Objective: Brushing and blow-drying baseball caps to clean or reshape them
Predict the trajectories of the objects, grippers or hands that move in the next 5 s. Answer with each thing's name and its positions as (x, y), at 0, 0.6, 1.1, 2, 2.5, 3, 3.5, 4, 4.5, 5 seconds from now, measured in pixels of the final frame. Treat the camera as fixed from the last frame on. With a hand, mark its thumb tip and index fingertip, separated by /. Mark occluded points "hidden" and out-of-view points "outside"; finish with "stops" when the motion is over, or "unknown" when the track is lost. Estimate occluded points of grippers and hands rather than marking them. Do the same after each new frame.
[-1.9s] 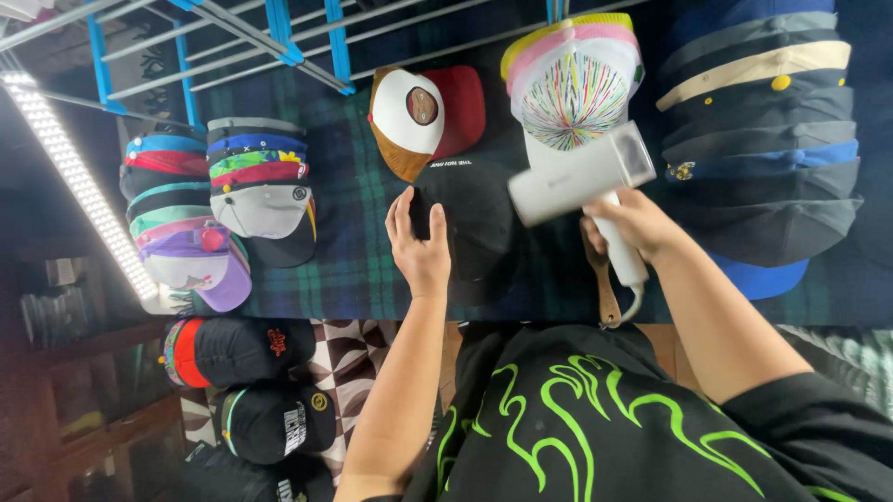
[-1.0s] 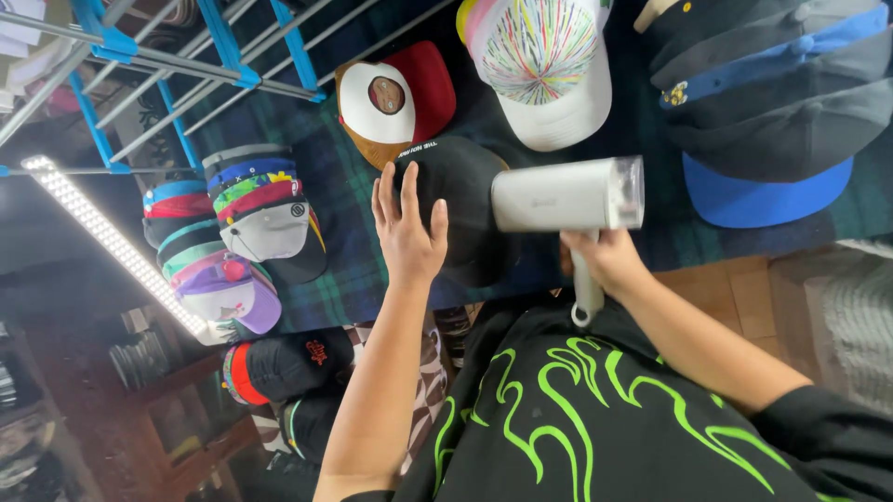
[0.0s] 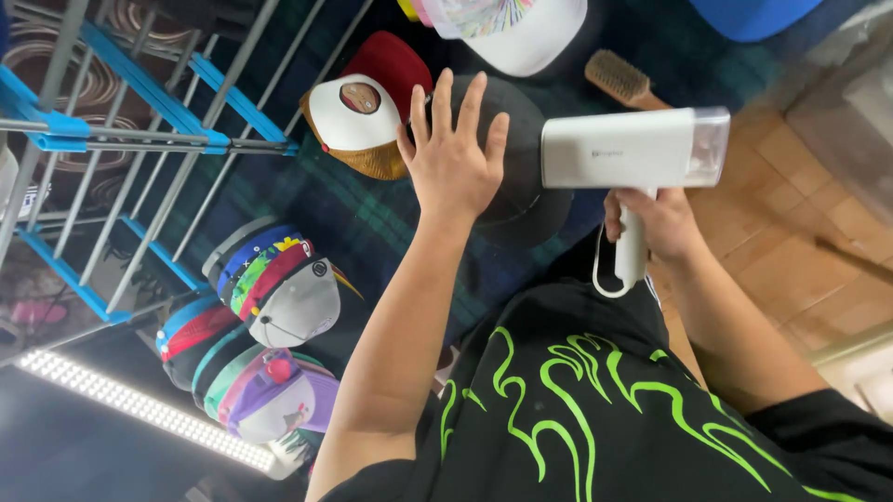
white handheld steamer: (632, 158) (624, 177) (629, 183) (561, 220) (527, 276) (452, 280) (550, 262) (612, 200) (644, 163) (627, 151)
black cap with round logo: (511, 160) (515, 173) (508, 170) (492, 157) (504, 161) (507, 172) (502, 161) stops
left hand: (501, 120)/(481, 77) (487, 120)/(468, 79) (469, 119)/(474, 86) (459, 130)/(471, 96) (459, 131)/(471, 97) (455, 132)/(467, 98) (455, 135)/(468, 100) (455, 133)/(460, 103) stops
right hand: (619, 192)/(611, 180) (605, 202)/(602, 189) (599, 214)/(597, 230) (549, 272)/(567, 269) (564, 315)/(539, 244) (484, 301)/(442, 276) (600, 268)/(560, 223) (661, 175)/(605, 150) (656, 218)/(652, 193) (613, 185)/(619, 186)

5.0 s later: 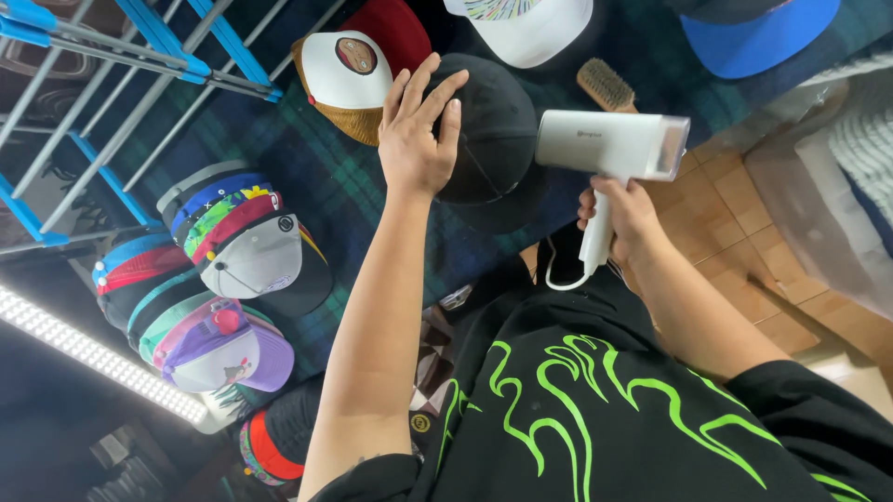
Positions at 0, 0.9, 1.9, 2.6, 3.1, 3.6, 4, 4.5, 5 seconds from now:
white handheld steamer: (610, 153) (581, 236) (443, 259) (563, 241) (614, 147) (556, 136) (428, 237) (381, 218) (316, 87)
black cap with round logo: (487, 139) (479, 149) (487, 157) (480, 143) (480, 131) (452, 129) (452, 129) (434, 154) (413, 166)
left hand: (453, 104)/(463, 74) (456, 103)/(464, 74) (457, 103)/(466, 73) (453, 105)/(461, 75) (454, 105)/(458, 72) (469, 197)/(436, 171) (469, 247)/(489, 246) (405, 235)/(392, 224) (339, 131)/(320, 123)
right hand: (591, 183)/(596, 186) (558, 263)/(563, 252) (465, 294)/(454, 250) (537, 283)/(562, 241) (599, 190)/(584, 157) (585, 204)/(556, 187) (511, 266)/(458, 197) (459, 138)/(426, 109) (442, 128)/(427, 107)

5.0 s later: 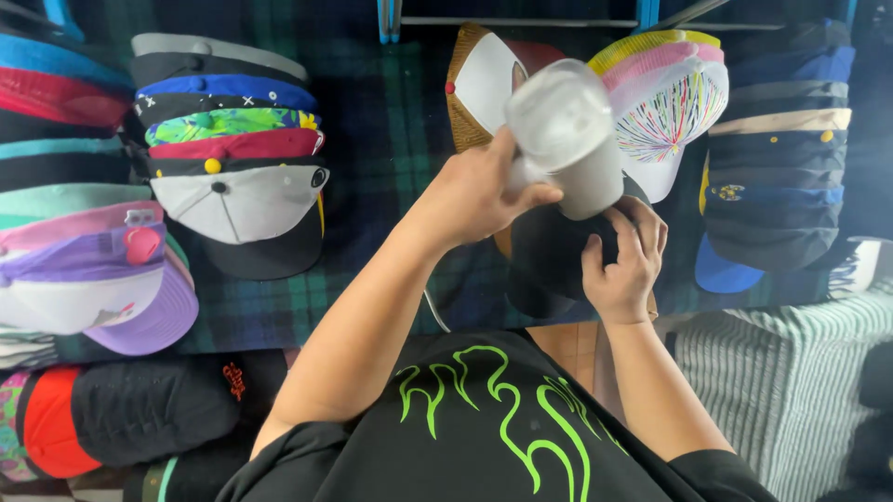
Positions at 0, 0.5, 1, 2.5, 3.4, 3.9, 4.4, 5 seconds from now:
white handheld steamer: (565, 139) (571, 115) (505, 122) (461, 252) (437, 276) (415, 261) (437, 274) (437, 274)
black cap with round logo: (565, 251) (563, 241) (566, 236) (567, 235) (561, 238) (555, 234) (571, 246) (677, 288)
left hand: (565, 197)/(518, 157) (563, 153)/(524, 64) (506, 151)/(476, 132) (467, 278)/(466, 291) (458, 283)/(440, 292) (446, 285)/(419, 290) (543, 308)/(503, 290) (589, 328)/(577, 311)
right hand: (594, 231)/(604, 211) (599, 232)/(600, 213) (599, 234)/(598, 213) (598, 230)/(595, 217) (633, 271)/(664, 238) (577, 279)/(574, 257) (587, 275)/(583, 260) (703, 318)/(690, 308)

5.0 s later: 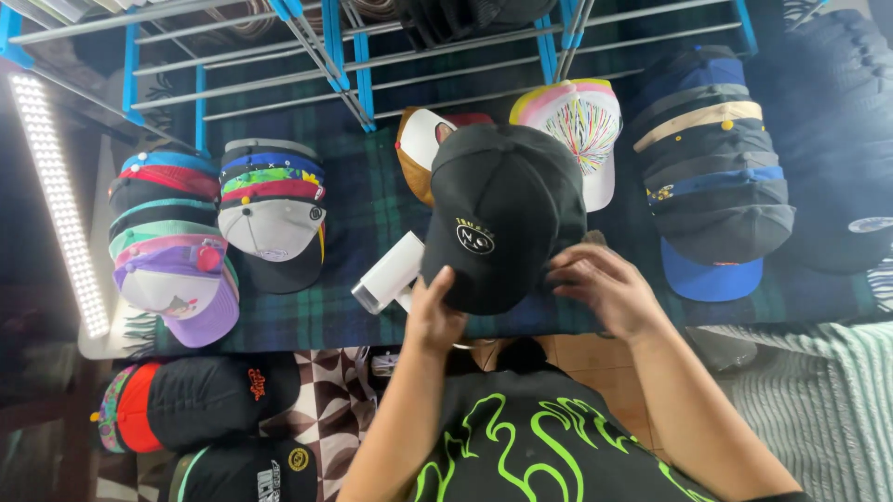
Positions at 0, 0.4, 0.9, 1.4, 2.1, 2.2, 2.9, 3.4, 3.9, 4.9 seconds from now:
black cap with round logo: (502, 216) (475, 251) (456, 264) (514, 288) (632, 184) (609, 177) (579, 152) (579, 161) (578, 159) (568, 145)
left hand: (449, 261)/(445, 253) (414, 268)/(417, 233) (400, 266)/(404, 236) (455, 284)/(465, 273) (592, 244)/(586, 240) (588, 236)/(579, 237) (569, 203)/(557, 218) (545, 148)/(513, 159) (532, 153)/(518, 160) (538, 150)/(532, 133)
right hand: (576, 265)/(564, 258) (553, 212)/(553, 178) (540, 287)/(533, 289) (599, 324)/(591, 278) (757, 144)/(763, 127) (677, 188)/(688, 159) (611, 195)/(631, 165) (612, 207)/(608, 196) (593, 196)/(614, 174) (620, 248)/(616, 234)

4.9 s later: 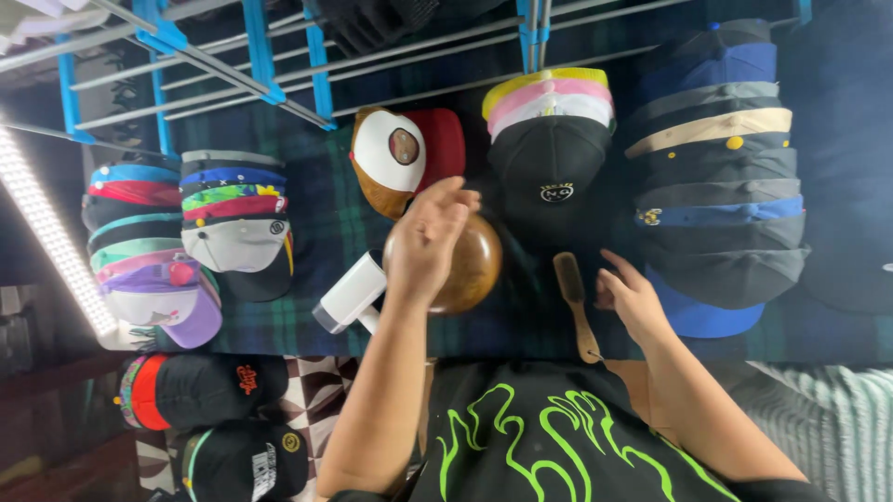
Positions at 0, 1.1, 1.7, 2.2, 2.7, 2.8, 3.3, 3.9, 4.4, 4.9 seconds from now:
brown, white and red trucker cap: (400, 155) (438, 348) (402, 397) (421, 396) (438, 350) (448, 343) (518, 305) (519, 256) (477, 199) (488, 224)
left hand: (472, 208)/(468, 182) (362, 435)/(406, 391) (379, 366)/(390, 346) (382, 360)/(383, 350) (336, 364)/(348, 351) (325, 388)/(337, 377) (481, 349)/(471, 353) (461, 247)/(463, 247) (422, 232)/(427, 229) (388, 224)/(403, 208)
right hand: (603, 271)/(603, 252) (472, 354)/(485, 305) (430, 355)/(412, 314) (447, 333)/(426, 298) (467, 305)/(449, 280) (493, 293)/(473, 269) (578, 270)/(559, 256) (577, 254)/(556, 245) (577, 258)/(562, 233) (559, 291)/(559, 248)

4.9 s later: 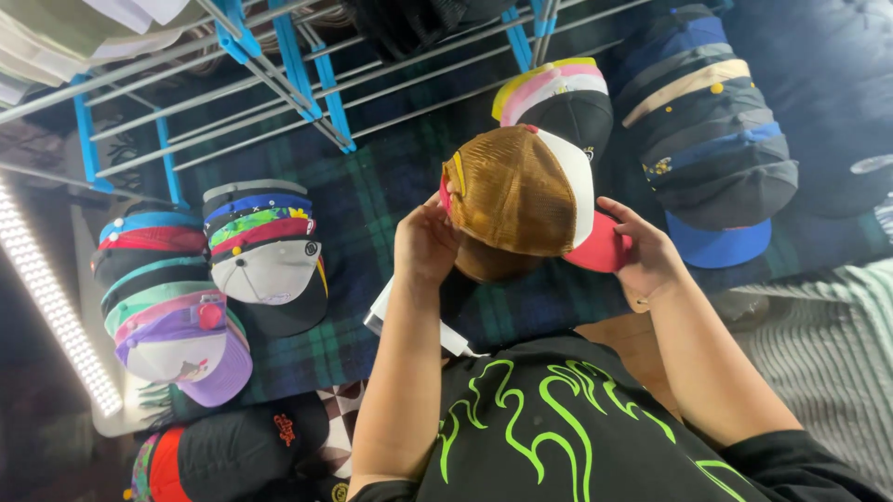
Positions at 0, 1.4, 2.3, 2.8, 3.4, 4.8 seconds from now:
brown, white and red trucker cap: (527, 195) (505, 246) (501, 235) (495, 232) (493, 230) (497, 237)
left hand: (442, 205)/(453, 189) (479, 179)/(488, 176) (448, 208)/(445, 193) (440, 210)/(452, 190) (500, 248)/(449, 228) (513, 296)/(476, 293)
right hand: (616, 229)/(602, 196) (521, 319)/(534, 303) (547, 199)/(543, 175) (538, 212)/(533, 183) (506, 203)/(499, 170) (462, 186)/(462, 180)

